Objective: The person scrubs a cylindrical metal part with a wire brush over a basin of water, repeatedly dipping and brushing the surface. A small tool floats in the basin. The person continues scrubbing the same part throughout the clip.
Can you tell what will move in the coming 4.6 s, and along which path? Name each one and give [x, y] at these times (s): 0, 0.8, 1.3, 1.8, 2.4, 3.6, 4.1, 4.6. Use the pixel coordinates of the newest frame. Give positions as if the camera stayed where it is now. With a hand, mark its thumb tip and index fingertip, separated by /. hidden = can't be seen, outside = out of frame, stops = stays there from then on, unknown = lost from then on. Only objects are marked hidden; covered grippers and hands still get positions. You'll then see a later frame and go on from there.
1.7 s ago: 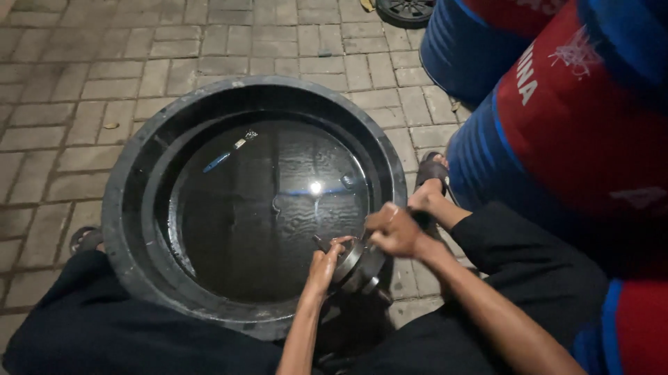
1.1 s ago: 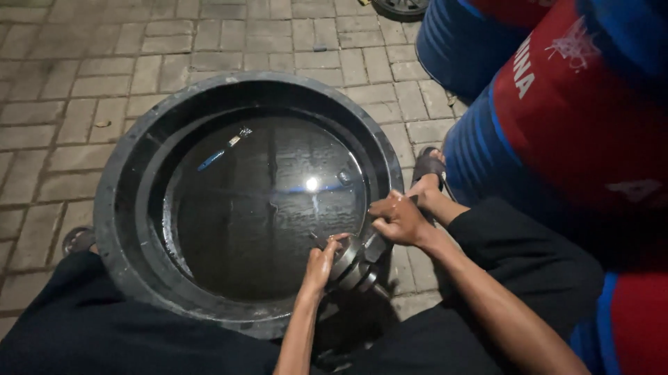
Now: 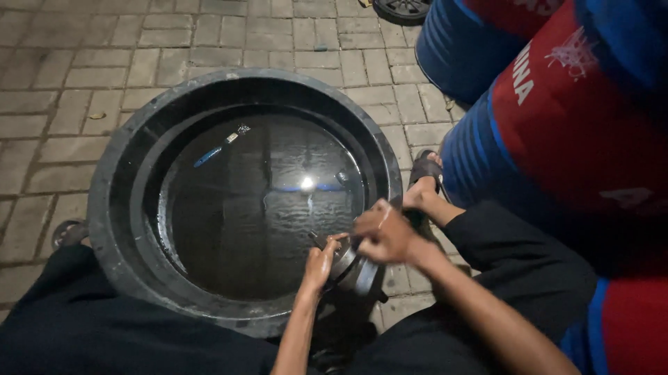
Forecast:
wire brush: [374, 256] [384, 239] [385, 233] [384, 236] [376, 259] [370, 256] [377, 246] [379, 242]
right hand: [362, 242]/[359, 242] [377, 222]/[372, 222] [379, 220]/[378, 222] [375, 224]/[377, 227] [366, 244]/[366, 244] [363, 241]/[360, 239] [367, 234]/[371, 236] [372, 231]/[373, 231]

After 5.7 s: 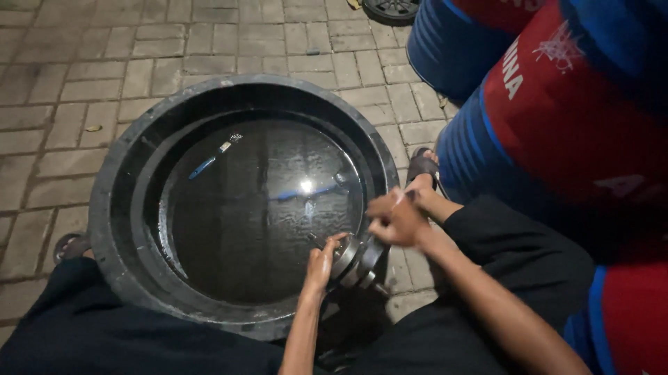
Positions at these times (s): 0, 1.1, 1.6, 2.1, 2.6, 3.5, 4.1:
wire brush: [382, 235] [372, 262] [377, 251] [385, 235] [390, 225] [392, 225] [379, 248]
right hand: [374, 224]/[380, 228] [362, 247]/[356, 247] [366, 238]/[369, 240] [375, 222]/[377, 227] [383, 213]/[384, 218] [384, 214]/[378, 215] [370, 233]/[362, 233]

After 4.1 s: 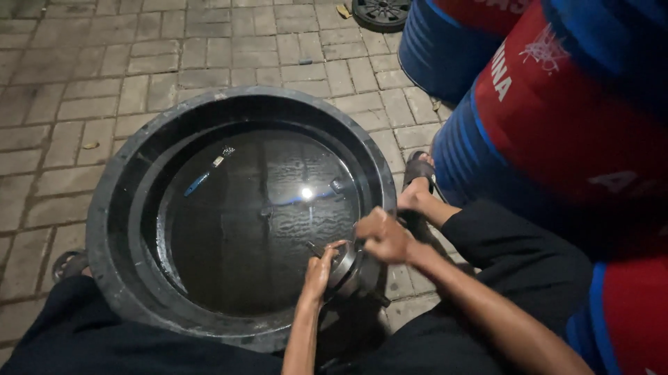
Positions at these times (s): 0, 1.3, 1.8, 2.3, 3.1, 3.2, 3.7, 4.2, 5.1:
wire brush: [375, 256] [383, 239] [384, 238] [380, 246] [386, 248] [385, 250] [380, 248] [375, 261] [380, 249]
right hand: [365, 241]/[357, 242] [375, 229]/[371, 227] [374, 226]/[371, 228] [371, 233]/[368, 233] [381, 235]/[377, 233] [380, 236]/[375, 232] [372, 237]/[374, 238] [367, 246]/[369, 245] [373, 234]/[369, 236]

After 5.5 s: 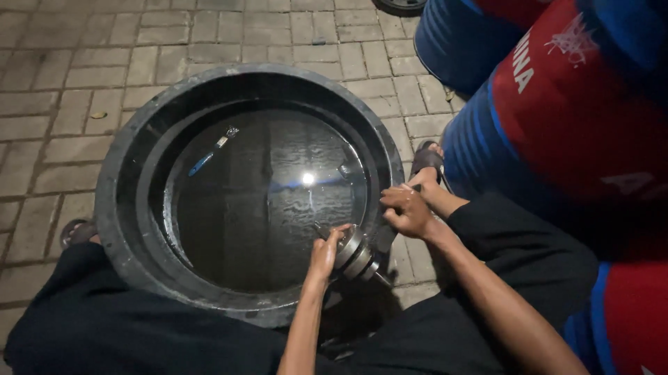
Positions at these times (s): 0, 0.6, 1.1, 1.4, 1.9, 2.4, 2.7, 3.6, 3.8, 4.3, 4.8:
wire brush: [395, 223] [386, 238] [384, 241] [388, 228] [392, 221] [391, 218] [367, 254] [373, 246] [373, 242] [368, 257] [369, 250]
right hand: [385, 213]/[380, 211] [380, 222]/[381, 224] [373, 227]/[378, 226] [370, 213]/[377, 212] [377, 206]/[386, 209] [376, 203]/[379, 200] [348, 243]/[357, 239] [353, 232]/[365, 231] [355, 229]/[365, 228] [349, 245]/[359, 245] [350, 238]/[356, 238]

